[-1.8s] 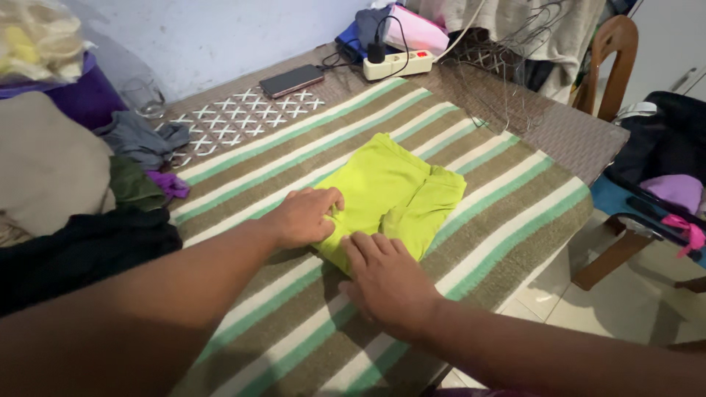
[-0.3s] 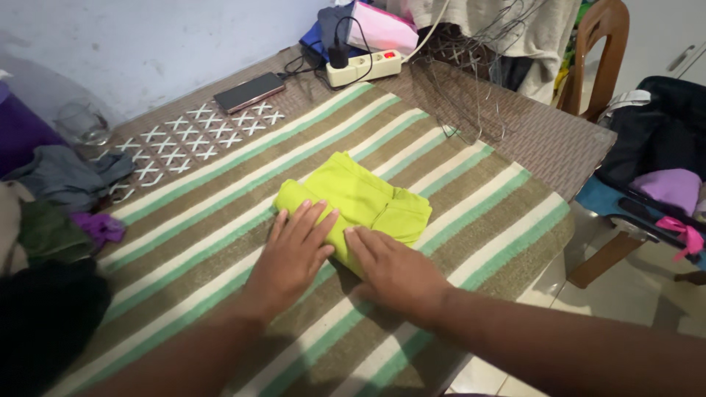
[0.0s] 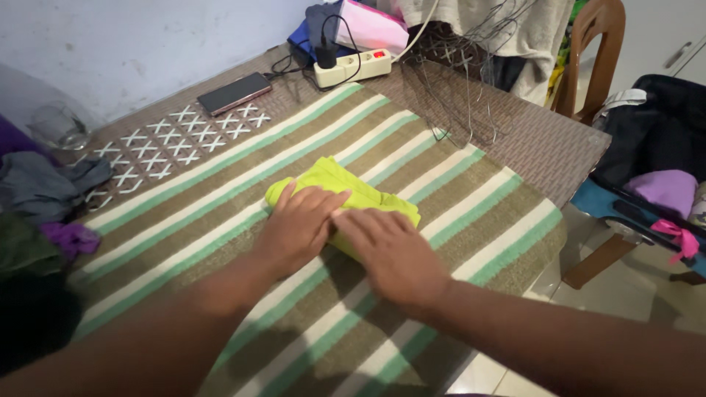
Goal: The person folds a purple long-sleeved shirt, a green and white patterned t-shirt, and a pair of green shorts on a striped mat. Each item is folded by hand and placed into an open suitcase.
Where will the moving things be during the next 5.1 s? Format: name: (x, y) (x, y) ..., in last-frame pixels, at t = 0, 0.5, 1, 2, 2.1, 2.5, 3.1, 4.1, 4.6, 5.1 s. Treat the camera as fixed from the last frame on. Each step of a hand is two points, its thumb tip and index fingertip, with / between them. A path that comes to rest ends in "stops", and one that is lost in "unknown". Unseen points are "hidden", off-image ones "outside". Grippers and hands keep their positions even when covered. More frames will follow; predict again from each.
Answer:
lime green shorts: (342, 201) (357, 192) (360, 194) (521, 201) (573, 206) outside outside outside outside outside
left hand: (332, 224)/(344, 193) (351, 202)/(344, 173) (362, 179)/(342, 151) (524, 119)/(518, 137) (579, 114)/(570, 134) outside outside outside outside outside
right hand: (365, 259)/(345, 215) (369, 255)/(369, 199) (381, 211)/(385, 189) (545, 254)/(527, 257) (600, 257)/(573, 265) outside outside outside outside outside

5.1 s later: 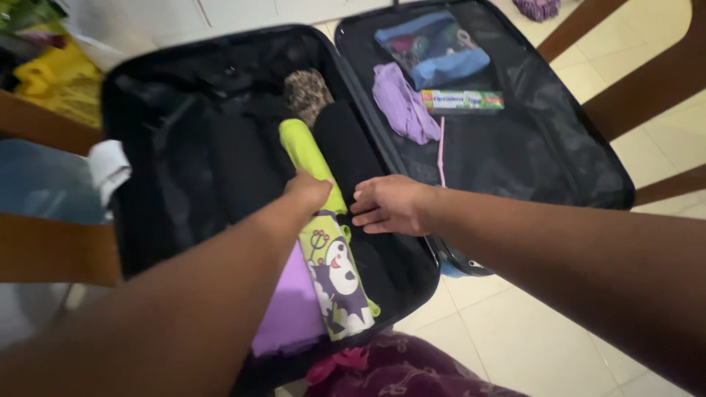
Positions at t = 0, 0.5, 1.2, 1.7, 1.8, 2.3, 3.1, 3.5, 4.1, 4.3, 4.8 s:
left hand: (328, 183)/(305, 178) (306, 201)/(311, 206) (112, 370)/(153, 320) unknown
right hand: (356, 197)/(351, 192) (341, 215)/(331, 213) (187, 374)/(173, 368) unknown

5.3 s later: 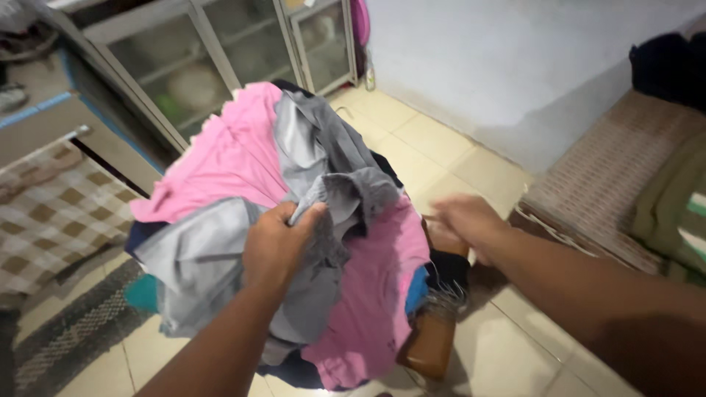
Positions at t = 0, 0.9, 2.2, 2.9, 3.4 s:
gray shorts: (281, 226) (345, 350) outside outside outside
thin wire hanger: (410, 207) (492, 118) hidden hidden hidden
left hand: (316, 212)/(303, 230) (336, 70)/(300, 139) unknown
right hand: (437, 212)/(434, 220) (568, 95)/(546, 136) unknown

